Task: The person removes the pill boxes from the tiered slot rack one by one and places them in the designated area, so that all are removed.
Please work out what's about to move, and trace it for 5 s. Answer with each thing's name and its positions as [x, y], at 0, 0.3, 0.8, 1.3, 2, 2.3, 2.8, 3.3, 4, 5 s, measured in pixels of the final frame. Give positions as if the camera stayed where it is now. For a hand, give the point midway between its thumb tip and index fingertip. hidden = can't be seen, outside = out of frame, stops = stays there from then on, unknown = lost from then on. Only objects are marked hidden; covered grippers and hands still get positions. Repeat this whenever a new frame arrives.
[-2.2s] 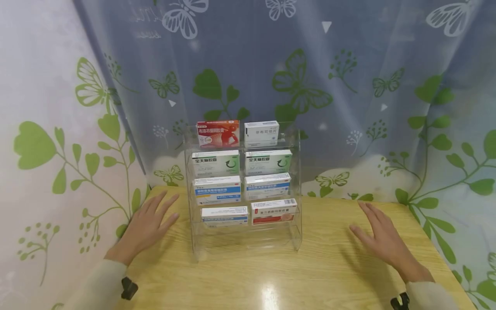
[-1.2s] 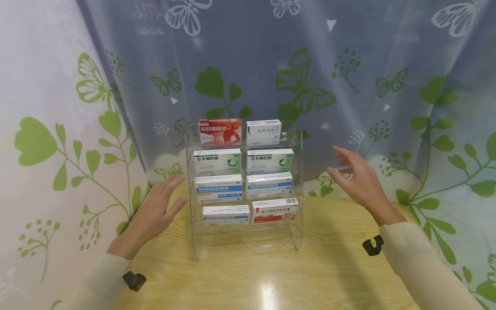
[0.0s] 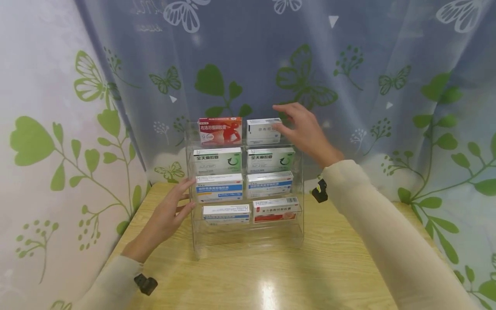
small white pill box: [263, 131] [263, 131] [264, 131] [264, 120] [332, 103] [351, 128] [354, 171] [341, 195] [328, 211] [327, 216]
right hand: [272, 119] [269, 122] [271, 123] [272, 114] [341, 99] [359, 122] [358, 163] [344, 185] [331, 200] [330, 204]

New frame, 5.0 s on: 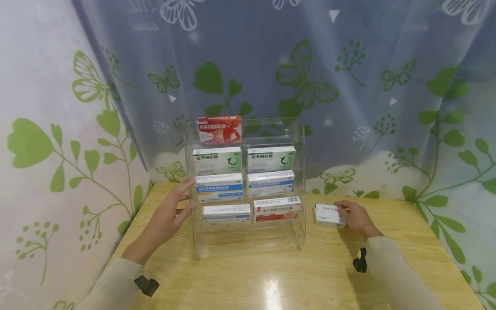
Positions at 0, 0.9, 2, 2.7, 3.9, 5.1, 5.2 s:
red pill box: [219, 130] [219, 130] [219, 130] [219, 130] [241, 114] [369, 149] [372, 159]
right hand: [332, 203] [335, 133] [258, 113] [237, 123] [260, 107] [382, 142] [383, 150]

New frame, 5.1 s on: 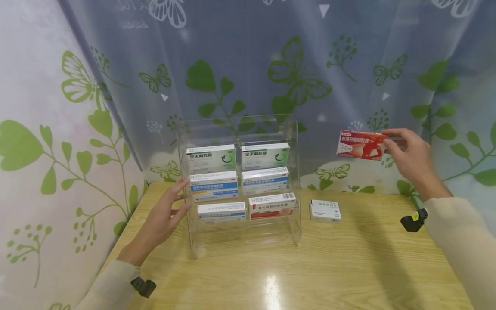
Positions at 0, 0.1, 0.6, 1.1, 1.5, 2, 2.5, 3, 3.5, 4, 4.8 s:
red pill box: [362, 145] [365, 154] [365, 193] [362, 211] [359, 213] stops
right hand: [375, 137] [377, 145] [375, 181] [370, 197] [365, 201] [364, 201] [363, 202] [366, 192] [338, 155] [298, 139] [272, 148]

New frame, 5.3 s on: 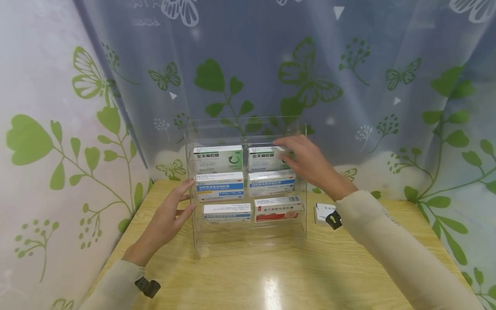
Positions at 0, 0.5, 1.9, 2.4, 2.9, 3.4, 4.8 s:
green and white pill box: [271, 158] [271, 153] [344, 185] [338, 227] [334, 237] [332, 239] [330, 234]
right hand: [275, 151] [276, 145] [349, 177] [339, 213] [332, 224] [340, 226] [341, 232]

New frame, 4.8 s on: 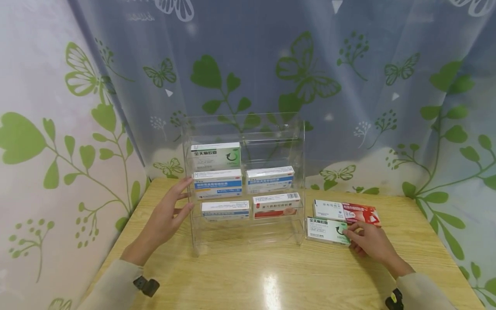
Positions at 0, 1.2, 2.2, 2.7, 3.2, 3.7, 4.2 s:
green and white pill box: [215, 156] [215, 156] [215, 156] [215, 156] [216, 157] [219, 149] [265, 137]
right hand: [339, 229] [340, 177] [255, 139] [233, 143] [232, 151] [239, 144] [284, 134]

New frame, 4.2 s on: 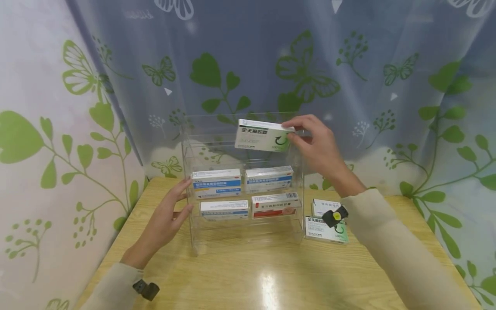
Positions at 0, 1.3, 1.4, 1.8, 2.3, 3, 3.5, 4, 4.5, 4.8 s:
green and white pill box: [264, 136] [372, 211] [374, 219] [373, 234] [371, 235] stops
right hand: [284, 133] [382, 202] [382, 208] [380, 219] [378, 221] [378, 219] [373, 217] [347, 221] [346, 222] [340, 219]

